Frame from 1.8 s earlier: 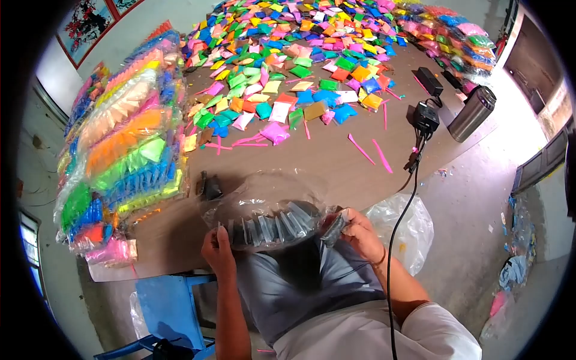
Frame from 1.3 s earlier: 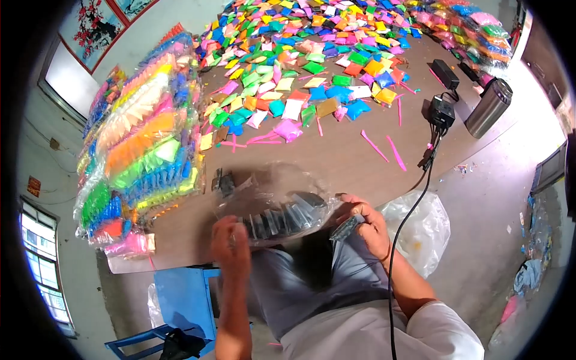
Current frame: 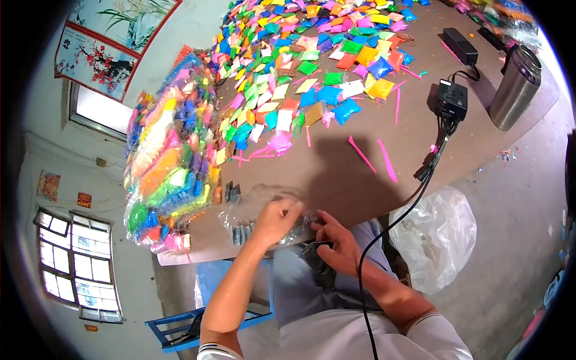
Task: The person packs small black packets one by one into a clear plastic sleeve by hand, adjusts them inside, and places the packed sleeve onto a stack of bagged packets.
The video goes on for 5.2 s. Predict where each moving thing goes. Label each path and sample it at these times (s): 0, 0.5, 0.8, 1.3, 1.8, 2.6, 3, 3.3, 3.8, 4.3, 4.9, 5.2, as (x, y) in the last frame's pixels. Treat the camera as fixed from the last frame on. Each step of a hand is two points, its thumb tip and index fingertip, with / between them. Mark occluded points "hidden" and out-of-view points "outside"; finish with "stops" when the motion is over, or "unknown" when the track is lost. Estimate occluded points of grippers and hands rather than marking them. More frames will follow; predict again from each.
small black packet: (315, 253) (324, 255) (328, 274) (311, 285) (312, 285) (319, 276) (322, 274) (324, 272) stops
left hand: (300, 205)/(297, 213) (283, 249)/(291, 250) (322, 280)/(320, 285) (309, 282)/(317, 284) (311, 284)/(322, 286) (317, 277)/(326, 276) (320, 275)/(328, 275) (323, 273)/(330, 273) (320, 272)/(329, 273) (325, 272)/(332, 271) (315, 269)/(326, 273) (319, 270)/(330, 276)
right hand: (322, 247)/(320, 240) (335, 251)/(330, 249) (334, 273)/(328, 266) (319, 297)/(308, 283) (320, 288)/(310, 282) (326, 276)/(326, 281) (330, 271)/(331, 280) (332, 271)/(332, 276) (331, 270)/(332, 276) (332, 271)/(333, 276) (336, 274)/(328, 271) (331, 272)/(329, 271)

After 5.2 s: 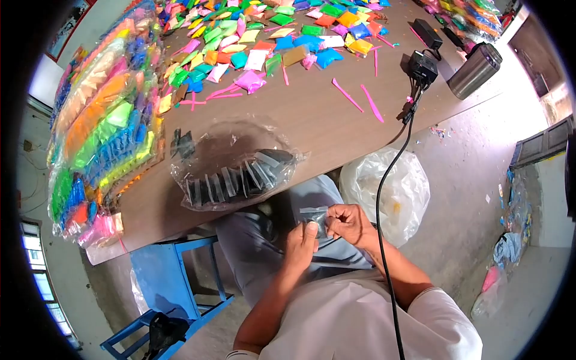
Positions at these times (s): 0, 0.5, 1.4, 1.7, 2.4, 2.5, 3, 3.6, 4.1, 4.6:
small black packet: (314, 220) (313, 221) (313, 219) (320, 229) (314, 224) (312, 223) (306, 219) (307, 225) (306, 231) (287, 226)
left hand: (312, 221)/(319, 229) (312, 221)/(317, 229) (309, 220)/(318, 228) (321, 231)/(320, 227) (311, 223)/(316, 232) (308, 221)/(313, 231) (300, 218)/(307, 232) (300, 224)/(308, 243) (300, 230)/(303, 247) (281, 230)/(290, 244)
right hand: (326, 221)/(321, 221) (325, 218)/(323, 223) (322, 225)/(319, 226) (332, 224)/(335, 227) (329, 233)/(316, 220) (327, 233)/(315, 218) (324, 239)/(315, 233) (315, 225)/(315, 224) (297, 188)/(302, 174) (281, 151)/(286, 142)

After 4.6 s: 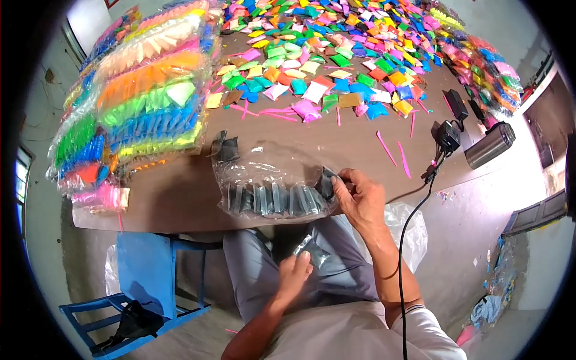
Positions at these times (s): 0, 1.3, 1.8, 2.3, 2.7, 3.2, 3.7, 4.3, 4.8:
small black packet: (311, 251) (320, 236) (323, 232) (323, 230) (322, 234) (312, 248) (333, 245) (328, 180) (329, 187)
small black packet: (327, 183) (331, 188) (332, 191) (328, 193) (327, 192) (321, 195) stops
left hand: (307, 253)/(309, 268) (313, 235)/(314, 251) (316, 228)/(317, 248) (316, 226)/(319, 249) (315, 232)/(316, 255) (304, 249)/(306, 268) (306, 259)/(311, 268) (235, 234)/(246, 251) (265, 254)/(273, 264)
right hand: (336, 183)/(340, 177) (334, 190)/(339, 188) (336, 191)/(336, 179) (335, 195)/(333, 188) (329, 196)/(330, 183) (355, 207)/(351, 209) (330, 258)/(331, 248) (319, 184)/(329, 177) (322, 189)/(324, 171)

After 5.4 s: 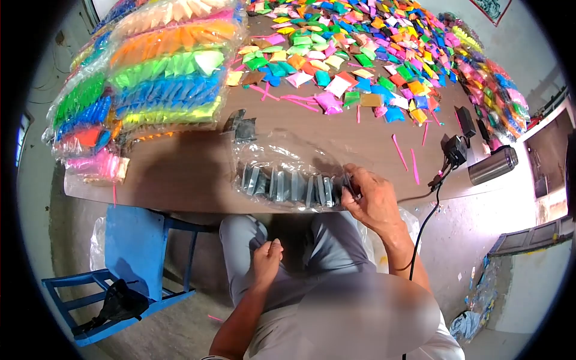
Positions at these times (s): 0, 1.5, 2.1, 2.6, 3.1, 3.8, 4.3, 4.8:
clear plastic sleeve of black packets: (289, 180) (289, 180) (289, 180) (290, 178) (282, 174) (298, 176) (299, 176) (302, 179)
small black packet: (246, 130) (246, 130) (244, 126) (272, 101) (313, 170) (270, 174) (278, 177) (267, 193)
left hand: (277, 240)/(280, 251) (215, 198)/(224, 212) (225, 162)/(224, 178) (231, 165)/(233, 178) (239, 162)/(236, 174) (236, 170)/(239, 184) (235, 173)/(239, 184) (235, 175)/(238, 187)
right hand: (348, 189)/(349, 171) (273, 107)/(269, 102) (249, 137)/(245, 121) (279, 108)/(281, 100) (324, 164)/(323, 175) (274, 171)/(289, 177) (276, 181)/(294, 178) (269, 190)/(285, 189)

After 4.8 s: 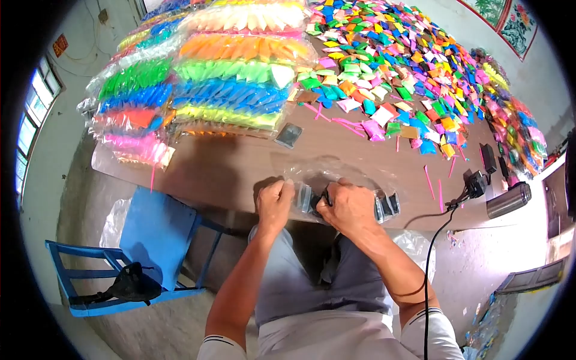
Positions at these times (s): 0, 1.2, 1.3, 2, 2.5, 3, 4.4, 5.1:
small black packet: (289, 135) (289, 135) (289, 135) (289, 135) (289, 136) (284, 140) (332, 206) hidden
right hand: (323, 199)/(336, 200) (314, 209)/(307, 185) (314, 208)/(307, 185) (324, 190)/(324, 180) (308, 123)/(307, 120) (290, 146)/(292, 132) (334, 203)/(335, 192) (406, 224)/(411, 209)

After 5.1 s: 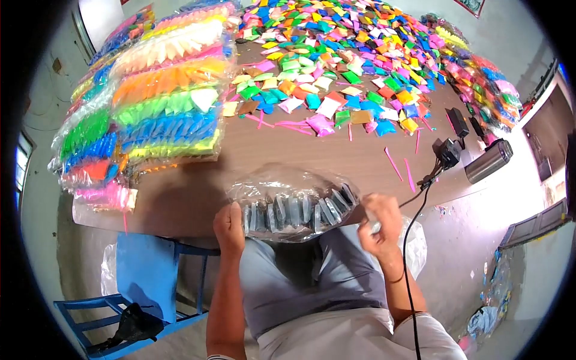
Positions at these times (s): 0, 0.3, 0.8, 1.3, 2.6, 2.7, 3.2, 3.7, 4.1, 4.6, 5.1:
clear plastic sleeve of black packets: (293, 205) (292, 207) (286, 208) (290, 208) (288, 204) (287, 200) (294, 191) (307, 192) (307, 191) (307, 194) (312, 192)
left hand: (234, 205)/(236, 219) (234, 205)/(238, 212) (233, 205)/(238, 215) (234, 205)/(239, 215) (235, 202)/(239, 212) (234, 198)/(238, 210) (225, 183)/(234, 201) (247, 183)/(248, 194) (240, 186)/(248, 199) (245, 191)/(253, 198) (259, 196)/(255, 199)
right hand: (366, 221)/(367, 205) (318, 245)/(325, 204) (321, 226)/(308, 190) (332, 223)/(329, 182) (319, 223)/(318, 194) (319, 215)/(318, 190) (318, 196)/(322, 177) (287, 208)/(282, 180) (268, 208)/(264, 172) (271, 192)/(269, 175) (281, 211)/(284, 191)

